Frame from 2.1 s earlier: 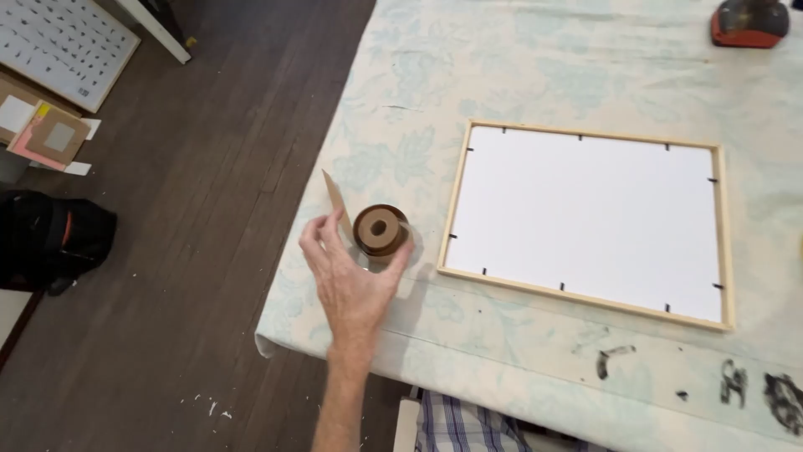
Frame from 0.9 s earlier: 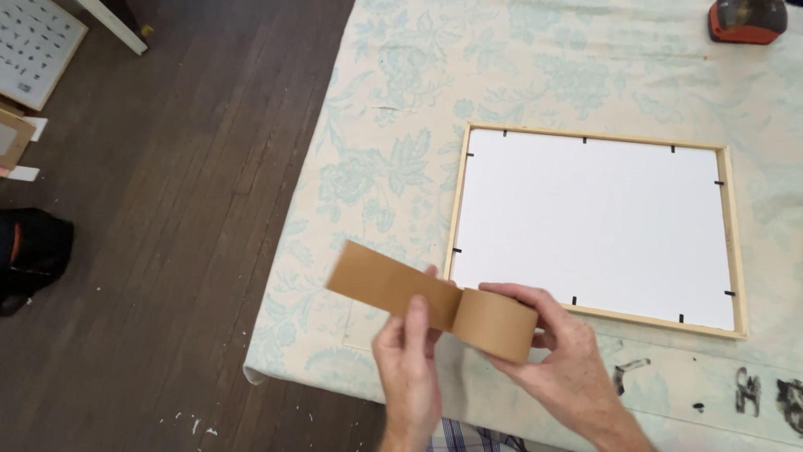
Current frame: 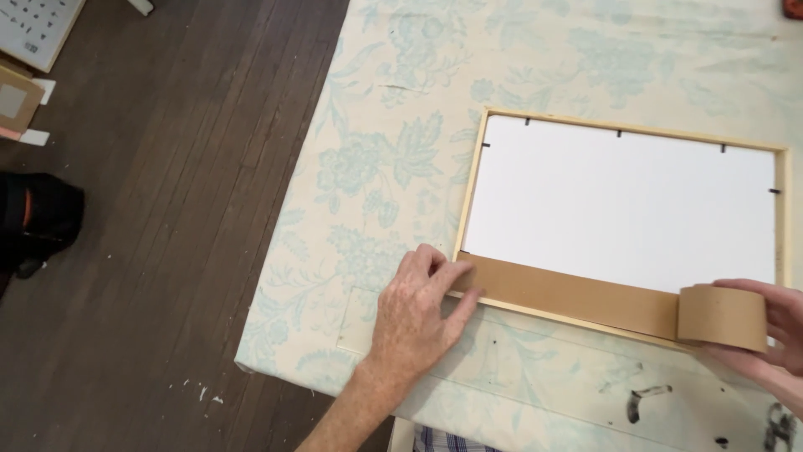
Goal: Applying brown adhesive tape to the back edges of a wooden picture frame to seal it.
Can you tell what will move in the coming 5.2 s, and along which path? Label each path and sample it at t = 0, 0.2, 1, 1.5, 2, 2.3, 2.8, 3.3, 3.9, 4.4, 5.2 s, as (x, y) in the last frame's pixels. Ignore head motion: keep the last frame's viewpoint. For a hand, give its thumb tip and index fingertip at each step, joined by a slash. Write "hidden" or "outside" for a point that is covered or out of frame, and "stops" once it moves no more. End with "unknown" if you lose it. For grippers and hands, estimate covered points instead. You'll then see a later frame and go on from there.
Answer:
roll of brown paper tape: (721, 318) (725, 319) (736, 325) (731, 318) outside outside outside outside outside hidden hidden
left hand: (476, 290)/(468, 270) (481, 290)/(472, 277) (477, 288)/(469, 281) (475, 298)/(474, 281) (490, 292)/(487, 281) (481, 291)/(485, 282) (490, 293)/(489, 283) (493, 283)/(471, 287) (637, 337)/(652, 332) (620, 331)/(657, 320) (634, 335)/(668, 318)

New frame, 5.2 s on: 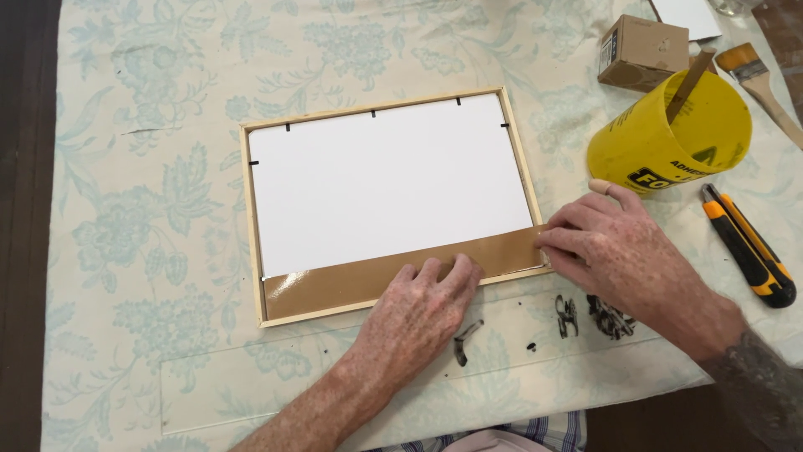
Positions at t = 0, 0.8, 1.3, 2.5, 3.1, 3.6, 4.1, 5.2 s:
roll of brown paper tape: hidden hidden hidden hidden hidden hidden (613, 236) (647, 267)
left hand: (444, 291)/(462, 266) (480, 281)/(500, 257) (483, 282)/(524, 250) (480, 282)/(520, 251) (480, 283)/(521, 250) (481, 285)/(521, 253) (529, 266)/(527, 228) (677, 336)/(642, 292)
right hand: (541, 254)/(540, 248) (541, 256)/(541, 246) (541, 249)/(537, 238) (542, 252)/(543, 242) (545, 265)/(546, 254) (544, 260)/(543, 250) (580, 253)/(610, 211) (679, 333)/(682, 293)

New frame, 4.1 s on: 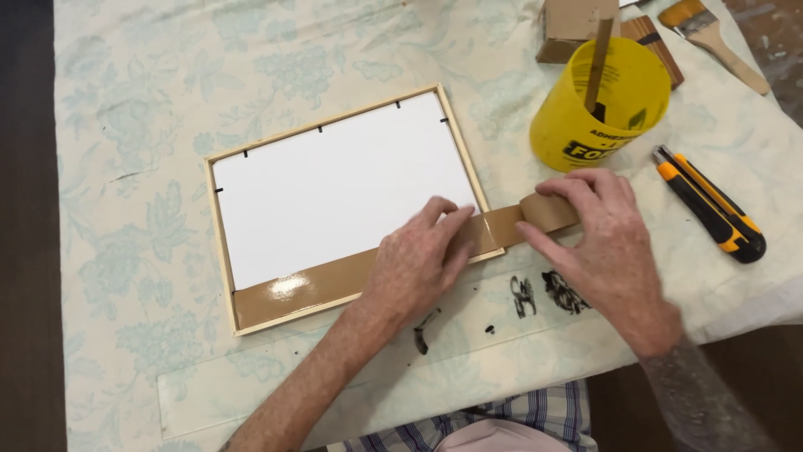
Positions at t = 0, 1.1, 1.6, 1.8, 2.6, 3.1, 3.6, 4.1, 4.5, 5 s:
roll of brown paper tape: (550, 211) (571, 237) (571, 237) (571, 237) (571, 237) (571, 237) (571, 237) (571, 237) hidden hidden
strip of brown paper tape: hidden (594, 335) (570, 331) (570, 333) (567, 335) (581, 354) (575, 364) (573, 358) (587, 356) (569, 344)
orange and black utility knife: (710, 205) (710, 205) (710, 205) (710, 205) (710, 205) (710, 205) (710, 205) (710, 205) (710, 205) (790, 240)
left hand: (476, 249)/(472, 214) (600, 299)/(571, 261) (590, 240)/(573, 232) (583, 232)/(567, 225) (585, 239)/(573, 225) (595, 255)/(591, 246) (601, 257)/(602, 251) (560, 260)/(566, 244) (577, 269)/(579, 262) (568, 259)/(562, 247)
right hand: (522, 232)/(544, 187) (604, 296)/(603, 258) (590, 237)/(584, 227) (606, 227)/(588, 220) (597, 230)/(590, 223) (608, 248)/(602, 240) (607, 256)/(606, 250) (605, 266)/(612, 258) (690, 229)/(709, 206) (760, 259)/outside

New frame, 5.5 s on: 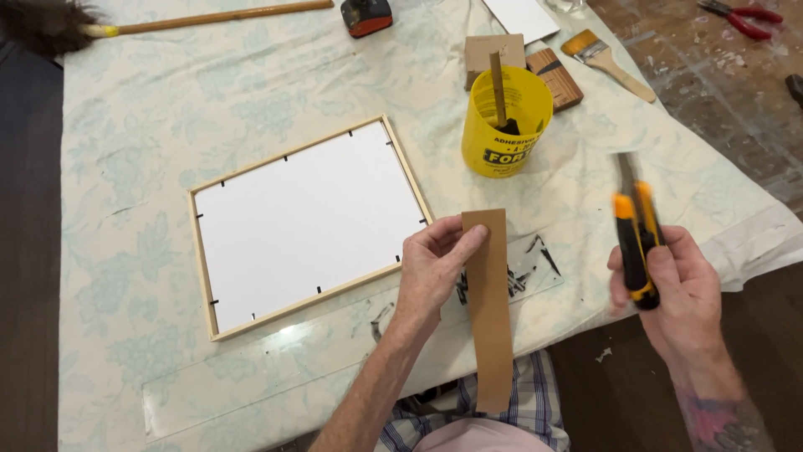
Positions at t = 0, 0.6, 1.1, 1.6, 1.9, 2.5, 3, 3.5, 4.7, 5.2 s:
roll of brown paper tape: hidden hidden hidden hidden hidden hidden hidden hidden (486, 227) (448, 193)
strip of brown paper tape: (491, 310) (490, 307) (489, 308) (489, 309) (488, 309) (492, 310) (485, 311) (484, 319) (474, 292) (400, 288)
orange and black utility knife: (637, 236) (608, 234) (635, 234) (620, 247) (597, 238) (572, 209) (578, 205) (567, 214) (617, 195) (617, 195)
left hand: (481, 233)/(478, 225) (466, 218)/(481, 221) (468, 217)/(480, 218) (470, 216)/(485, 220) (466, 215)/(480, 220) (500, 237)/(495, 216) (501, 238)/(495, 216) (505, 244)/(501, 222) (469, 188)/(459, 178) (313, 227)/(284, 200)
right hand: (656, 252)/(643, 234) (614, 255)/(595, 218) (649, 247)/(635, 194) (629, 272)/(611, 221) (610, 257)/(585, 223) (582, 224)/(560, 189) (591, 213)/(566, 183) (582, 218)/(557, 196) (504, 225)/(480, 197) (465, 184)/(455, 181)

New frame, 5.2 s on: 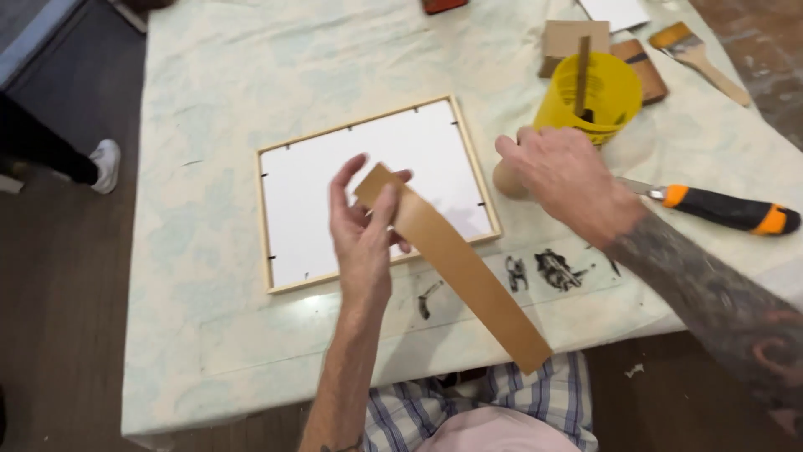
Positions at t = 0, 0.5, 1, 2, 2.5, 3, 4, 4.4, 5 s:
roll of brown paper tape: (512, 178) (507, 174) (508, 169) (510, 159) stops
strip of brown paper tape: (462, 264) (394, 313) (388, 295) (388, 295) (388, 295) (395, 314) (367, 313) (380, 308) (377, 309)
yellow plastic tub: (587, 103) (587, 103) (588, 104) (625, 136) (637, 101) (569, 147) stops
black foam brush with wooden handle: (582, 83) (583, 83) (583, 82) (634, 114) (743, 50) (574, 158) (332, 312) (406, 303) (576, 269)
left hand: (390, 191)/(361, 163) (301, 316)/(266, 301) (602, 161)/(531, 63) (624, 174)/(607, 90) (642, 157)/(601, 66) (313, 327)/(307, 311) (288, 340)/(283, 328) (301, 339)/(291, 326) (294, 338)/(286, 330)
right hand: (533, 171)/(524, 166) (523, 161)/(520, 161) (580, 48)/(601, 36) (630, 108)/(667, 99) (645, 73)/(663, 65) unknown

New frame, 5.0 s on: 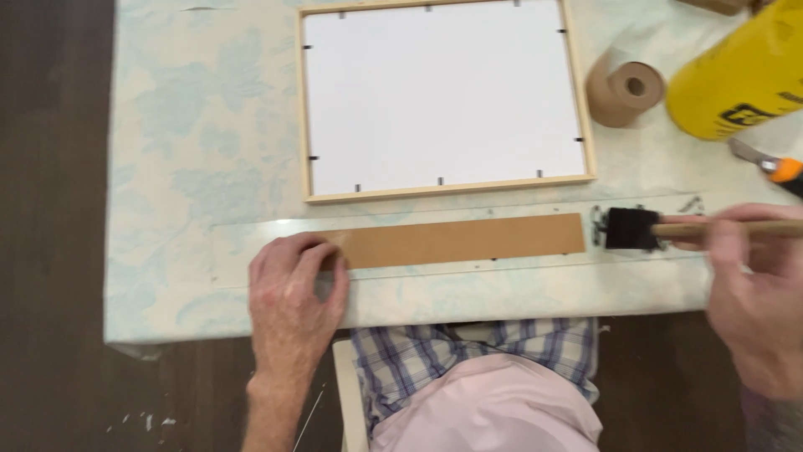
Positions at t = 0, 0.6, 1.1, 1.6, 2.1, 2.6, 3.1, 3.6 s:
strip of brown paper tape: (449, 241) (448, 241) (444, 241) (453, 238) (428, 251) (439, 250) (440, 243) (450, 236)
black foam brush with wooden handle: (684, 230) (529, 247) (518, 229) (679, 202) (344, 239) (376, 226) (283, 222) outside
left hand: (341, 260)/(334, 249) (332, 259)/(330, 248) (338, 260)/(335, 246) (392, 280)/(398, 265) (507, 297)/(446, 259) (503, 303)/(438, 253) (498, 299)/(439, 247) (470, 277)/(444, 239)
right hand: (709, 219)/(710, 217) (541, 250)/(534, 242) (538, 228)/(528, 222) (690, 181)/(669, 177) (335, 248)/(340, 229) (373, 243)/(371, 224) (280, 226)/(283, 212) outside

